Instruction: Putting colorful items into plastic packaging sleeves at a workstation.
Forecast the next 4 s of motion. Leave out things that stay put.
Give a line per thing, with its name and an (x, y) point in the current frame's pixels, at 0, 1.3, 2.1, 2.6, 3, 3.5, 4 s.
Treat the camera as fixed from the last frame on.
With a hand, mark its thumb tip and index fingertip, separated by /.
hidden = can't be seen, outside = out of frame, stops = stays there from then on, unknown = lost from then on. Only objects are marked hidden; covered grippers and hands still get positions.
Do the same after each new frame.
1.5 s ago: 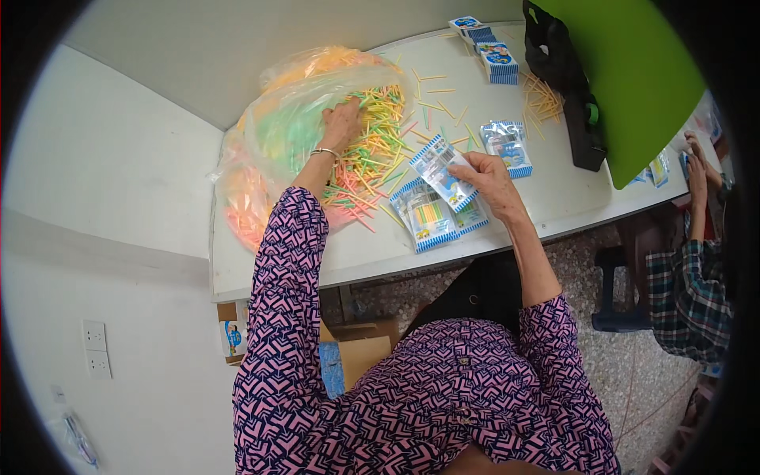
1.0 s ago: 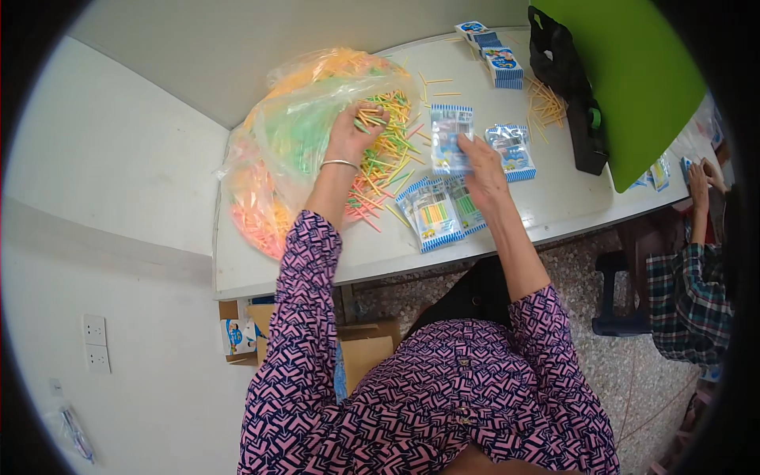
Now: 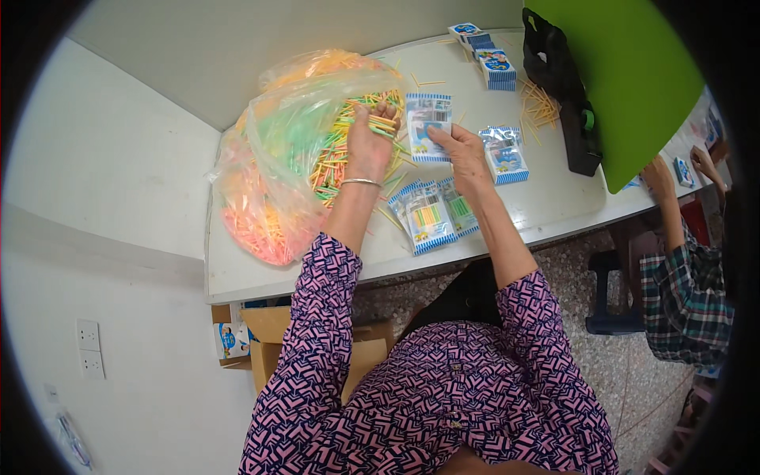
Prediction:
blue-striped plastic sleeve: (429, 127) (454, 165) (457, 170) (459, 178) (457, 186) (453, 168) (465, 165)
bunch of colorful sticks: (381, 123) (399, 132) (426, 141) (429, 145) (423, 146) (455, 173) (466, 172)
left hand: (357, 105)/(370, 106) (384, 103)/(401, 112) (418, 115)/(440, 129) (427, 123)/(450, 137) (435, 132)/(454, 146) (427, 131)/(429, 120) (466, 147)/(461, 135)
right hand: (431, 131)/(427, 129) (457, 157)/(455, 170) (462, 162)/(455, 179) (461, 171)/(448, 177) (459, 172)/(450, 178) (466, 150)/(450, 165) (467, 174)/(459, 170)

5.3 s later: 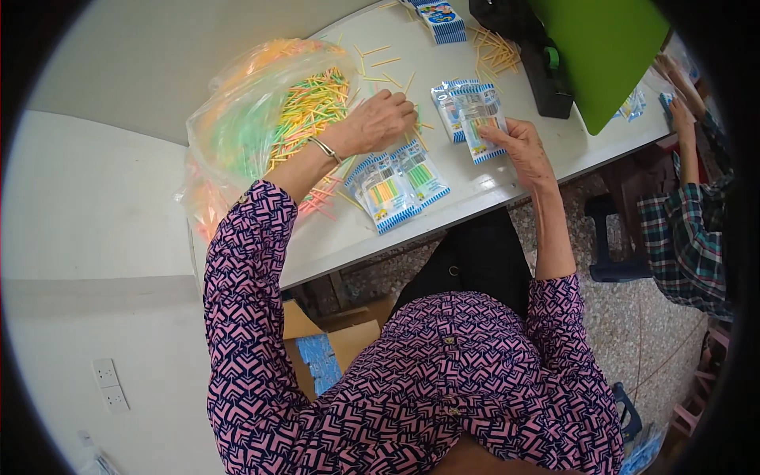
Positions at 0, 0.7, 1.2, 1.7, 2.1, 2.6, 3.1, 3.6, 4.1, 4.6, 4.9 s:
blue-striped plastic sleeve: (482, 121) (450, 140) (438, 146) (443, 156) (422, 170) (412, 176) stops
blue-striped plastic sleeve: (449, 109) (449, 109) (449, 109) (449, 109) (449, 109) (458, 106) (436, 126) (429, 133) (421, 143) (429, 139) (423, 143)
bunch of colorful sticks: (483, 128) (453, 145) (444, 153) (450, 157) hidden hidden hidden hidden hidden hidden hidden
few yellow sticks: hidden (383, 77) (421, 103) hidden hidden hidden hidden hidden hidden hidden hidden
left hand: (401, 124)/(404, 120) (388, 76)/(384, 60) (421, 98)/(417, 92) (438, 120)/(436, 115) (411, 155)/(398, 140) (421, 123)/(405, 99) (425, 102)/(427, 99) (323, 114)/(318, 109) (304, 123)/(306, 116) (315, 117)/(314, 111) (319, 119)/(319, 111)
right hand: (482, 129)/(475, 129) (453, 146)/(450, 149) (446, 156)/(441, 157) (449, 160)/(443, 159) (469, 106)/(480, 100) (474, 100)/(482, 92) (449, 114)/(448, 116) (446, 126)/(447, 134) (440, 134)/(441, 144) stops

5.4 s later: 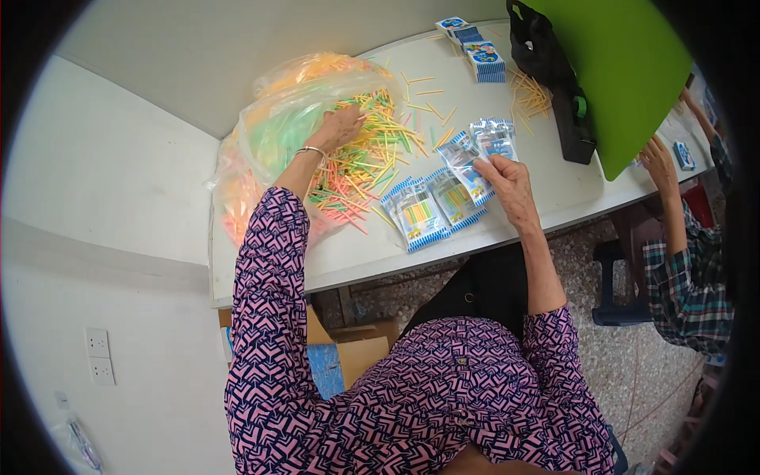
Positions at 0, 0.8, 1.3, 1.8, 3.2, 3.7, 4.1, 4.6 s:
blue-striped plastic sleeve: (467, 167) (397, 117) (406, 128) (432, 161) (444, 168) (461, 175) (471, 178) (461, 201)
bunch of colorful sticks: (359, 116) (385, 137) (353, 110) (394, 113) (447, 173) (457, 182) (468, 186) (456, 205)
left hand: (363, 122)/(355, 121) (382, 117)/(385, 115) (344, 88)/(359, 89) (399, 90)/(426, 108) (433, 149)/(431, 126) (456, 162)/(453, 135) (466, 167)/(461, 142) (446, 189)/(443, 161)
right hand: (477, 165)/(474, 174) (404, 116)/(398, 116) (425, 128)/(420, 130) (448, 159)/(440, 161) (456, 162)/(446, 159) (462, 177)/(456, 175) (467, 185)/(462, 184) (498, 143)/(509, 143)

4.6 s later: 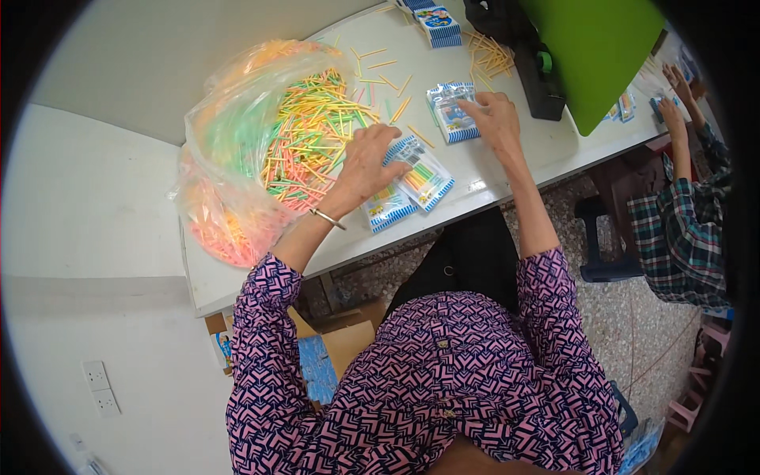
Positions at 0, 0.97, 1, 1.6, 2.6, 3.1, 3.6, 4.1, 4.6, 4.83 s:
blue-striped plastic sleeve: (419, 173) (387, 184) stops
blue-striped plastic sleeve: (455, 112) (441, 104) (430, 107) (414, 147) (438, 137) (414, 98) (380, 92) (375, 86) (387, 116) (398, 137)
bunch of colorful sticks: hidden hidden hidden hidden hidden (301, 91) (347, 111) (361, 113) (324, 93) (338, 94)
left hand: (406, 162)/(399, 134) (421, 113)/(404, 89) (421, 112)/(406, 91) (403, 131)/(399, 131) (338, 113)/(342, 103) (304, 84)/(310, 85) (354, 97)/(350, 97) (351, 93)/(356, 93) (306, 70)/(324, 71) (322, 67)/(341, 73)
right hand: (457, 107)/(469, 106) (456, 103)/(461, 97) (448, 108)/(453, 102) (423, 137)/(424, 141) (452, 131)/(455, 145) (421, 99)/(416, 104) (383, 94)/(371, 96) (379, 87)/(372, 92) (402, 114)/(400, 118) (409, 132)/(409, 139)

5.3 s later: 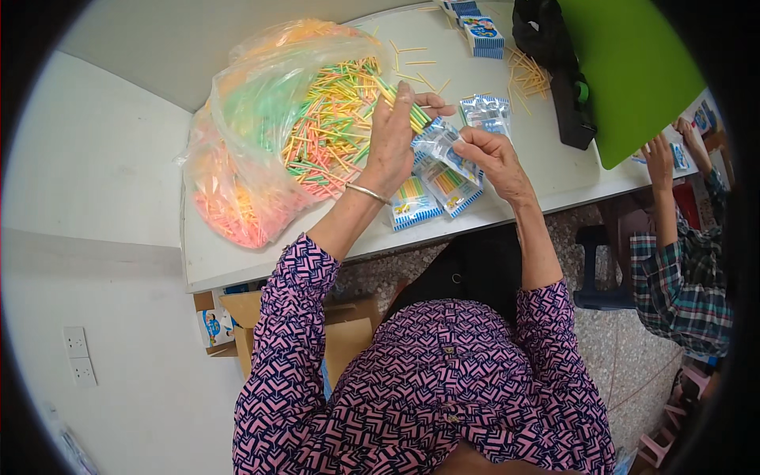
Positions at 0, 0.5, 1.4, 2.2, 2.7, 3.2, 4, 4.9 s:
blue-striped plastic sleeve: (449, 151) (454, 158) (456, 149) (460, 149) (462, 158) (451, 176) (440, 177) (440, 177)
blue-striped plastic sleeve: (487, 114) (487, 114) (487, 114) (487, 114) (487, 114) (487, 114) (485, 127) (421, 176)
bunch of colorful sticks: (410, 112) (411, 109) (452, 154) (455, 154) (459, 163) (443, 176) hidden hidden
left hand: (403, 83)/(425, 95) (402, 75)/(426, 87) (455, 127)/(441, 97) (458, 138)/(453, 111) (459, 150)/(460, 126) (441, 159)/(435, 128) (450, 153)/(442, 128) (444, 137)/(444, 132)
right hand: (457, 144)/(463, 159) (463, 155)/(458, 160) (466, 148)/(455, 144) (458, 157)/(452, 158) (460, 172)/(455, 168) (492, 126)/(506, 123) (491, 120)/(504, 120) (464, 147)/(461, 146)

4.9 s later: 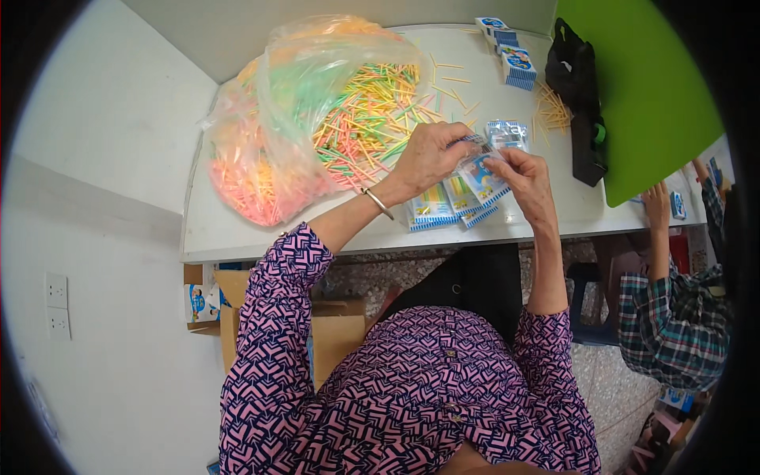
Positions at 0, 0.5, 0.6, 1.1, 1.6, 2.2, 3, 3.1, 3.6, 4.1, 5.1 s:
blue-striped plastic sleeve: (481, 171) (495, 160) (497, 158) (504, 165) (504, 168) (514, 173) (514, 125) (485, 108) (453, 103) (457, 100) (455, 89)
bunch of colorful sticks: hidden hidden hidden hidden hidden hidden (360, 59) (360, 61) (414, 117) stops
left hand: (473, 150)/(472, 146) (393, 123)/(394, 104) (374, 137)/(379, 110) (367, 136)/(370, 119) (375, 124)/(369, 113) (375, 107)/(375, 100) (366, 70)/(365, 69) (370, 63)/(373, 65) (417, 101)/(415, 95) (424, 111)/(421, 100) (416, 101)/(421, 94)
right hand: (489, 163)/(486, 162) (503, 163)/(500, 170) (508, 160)/(505, 172) (509, 167)/(503, 173) (505, 171)/(500, 180) (509, 174)/(503, 183) (492, 134)/(483, 133) (469, 118)/(462, 116) (438, 109)/(427, 105) (444, 107)/(435, 106) (443, 96)/(436, 95)

